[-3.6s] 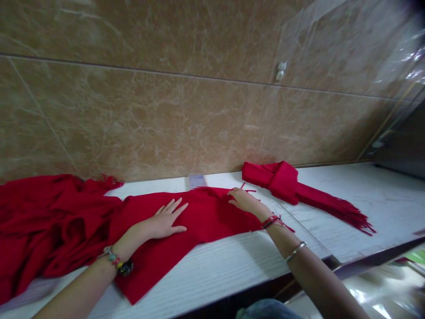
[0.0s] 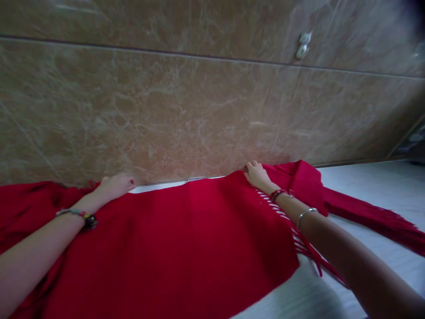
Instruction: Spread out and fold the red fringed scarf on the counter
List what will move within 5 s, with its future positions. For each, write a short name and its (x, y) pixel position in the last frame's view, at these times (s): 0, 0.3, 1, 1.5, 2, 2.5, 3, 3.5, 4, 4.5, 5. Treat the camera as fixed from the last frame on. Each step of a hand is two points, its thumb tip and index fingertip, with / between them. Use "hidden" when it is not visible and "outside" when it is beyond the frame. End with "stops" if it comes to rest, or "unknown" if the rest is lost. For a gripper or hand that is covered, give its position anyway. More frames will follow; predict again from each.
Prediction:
red fringed scarf: (163, 253) (157, 262) (144, 253) (148, 246) (152, 246) (152, 243) (156, 243) (165, 242) (169, 240) (169, 241) (172, 232)
right hand: (246, 174)/(244, 169) (249, 210)/(244, 197) (279, 263)/(264, 241) (280, 246)/(270, 239) (279, 237)/(266, 217) (280, 223)/(271, 208) (318, 242)/(306, 246) (303, 249)/(296, 258) (314, 272)/(307, 283) (334, 235)/(337, 246) (270, 201)/(265, 203)

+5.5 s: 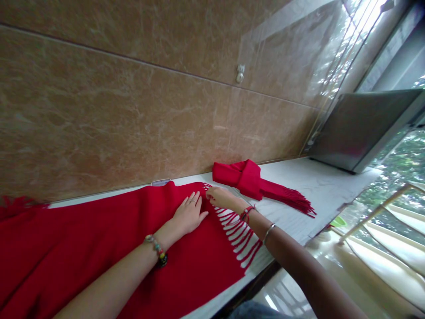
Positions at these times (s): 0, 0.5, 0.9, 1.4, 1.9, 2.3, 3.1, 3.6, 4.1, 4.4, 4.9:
red fringed scarf: (126, 246) (127, 246) (131, 244) (124, 249) (127, 250) (125, 254) (113, 262) (96, 263) (103, 260) (104, 261) hidden
left hand: (206, 213)/(201, 199) (203, 213)/(194, 205) (200, 202)/(191, 193) (201, 204)/(192, 195) (204, 203)/(191, 191) (205, 203)/(191, 190) (206, 220)/(199, 204) (183, 248)/(177, 221) unknown
right hand: (212, 199)/(208, 200) (210, 191)/(206, 192) (219, 188)/(215, 189) (202, 189)/(201, 183) (205, 196)/(203, 189) (212, 196)/(209, 189) (219, 218)/(215, 204) (229, 210)/(223, 192) (243, 221)/(233, 223) (254, 218)/(245, 218) (254, 217)/(245, 216)

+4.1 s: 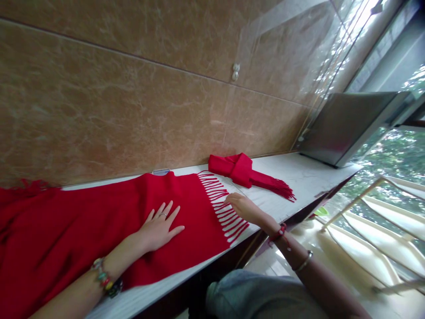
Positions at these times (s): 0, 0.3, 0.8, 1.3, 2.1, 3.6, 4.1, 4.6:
red fringed scarf: (116, 230) (118, 230) hidden hidden (117, 233) (113, 237) (115, 245) (119, 242)
right hand: (232, 203)/(224, 205) (242, 201)/(235, 201) (242, 200)/(235, 200) (243, 200)/(236, 200) (226, 204)/(221, 193) (202, 188)/(198, 180) (187, 178)/(185, 175) (194, 174)/(192, 172)

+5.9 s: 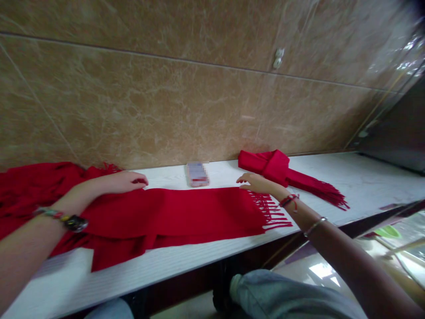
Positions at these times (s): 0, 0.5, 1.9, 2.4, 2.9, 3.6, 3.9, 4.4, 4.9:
red fringed scarf: (146, 220) (151, 206) (148, 198) (150, 200) (149, 197) (151, 197) (149, 197) (159, 185) (156, 190)
left hand: (144, 187)/(146, 188) (157, 182)/(154, 181) (166, 201)/(173, 202) (148, 176)/(156, 175) (165, 201)/(170, 202) (178, 203)/(194, 197) (183, 200)/(192, 193) (174, 158)/(178, 157) (168, 171)/(173, 169)
right hand: (240, 187)/(237, 185) (237, 174)/(235, 173) (245, 186)/(238, 186) (244, 176)/(238, 177) (245, 192)/(240, 194) (244, 190)/(236, 192) (240, 191)/(235, 192) (245, 159)/(239, 162) (239, 166)/(233, 165)

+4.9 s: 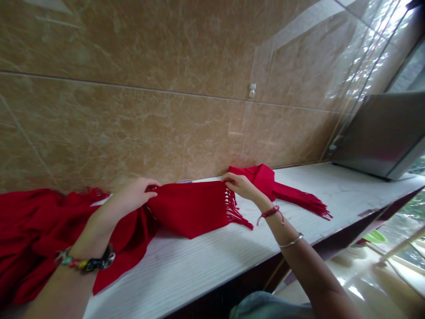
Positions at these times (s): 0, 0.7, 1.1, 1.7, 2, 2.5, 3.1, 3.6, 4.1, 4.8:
red fringed scarf: (143, 214) (140, 229) (140, 234) (135, 238) (132, 241) (137, 234) (134, 227) (116, 221) (138, 227) (144, 225)
left hand: (157, 194)/(161, 191) (147, 202)/(160, 203) (154, 208)/(161, 211) (156, 206)/(161, 209) (152, 207)/(158, 209) (153, 207)/(159, 208) (149, 209)/(154, 205) (112, 188)/(124, 189) (119, 239)/(123, 238) (215, 212)/(212, 202)
right hand: (227, 184)/(221, 183) (225, 194)/(220, 196) (225, 202)/(219, 203) (201, 248)/(196, 221) (202, 226)/(201, 225) (226, 192)/(222, 196) (235, 178)/(231, 181) (231, 169)/(224, 169) (237, 212)/(233, 218) (232, 191)/(230, 191)

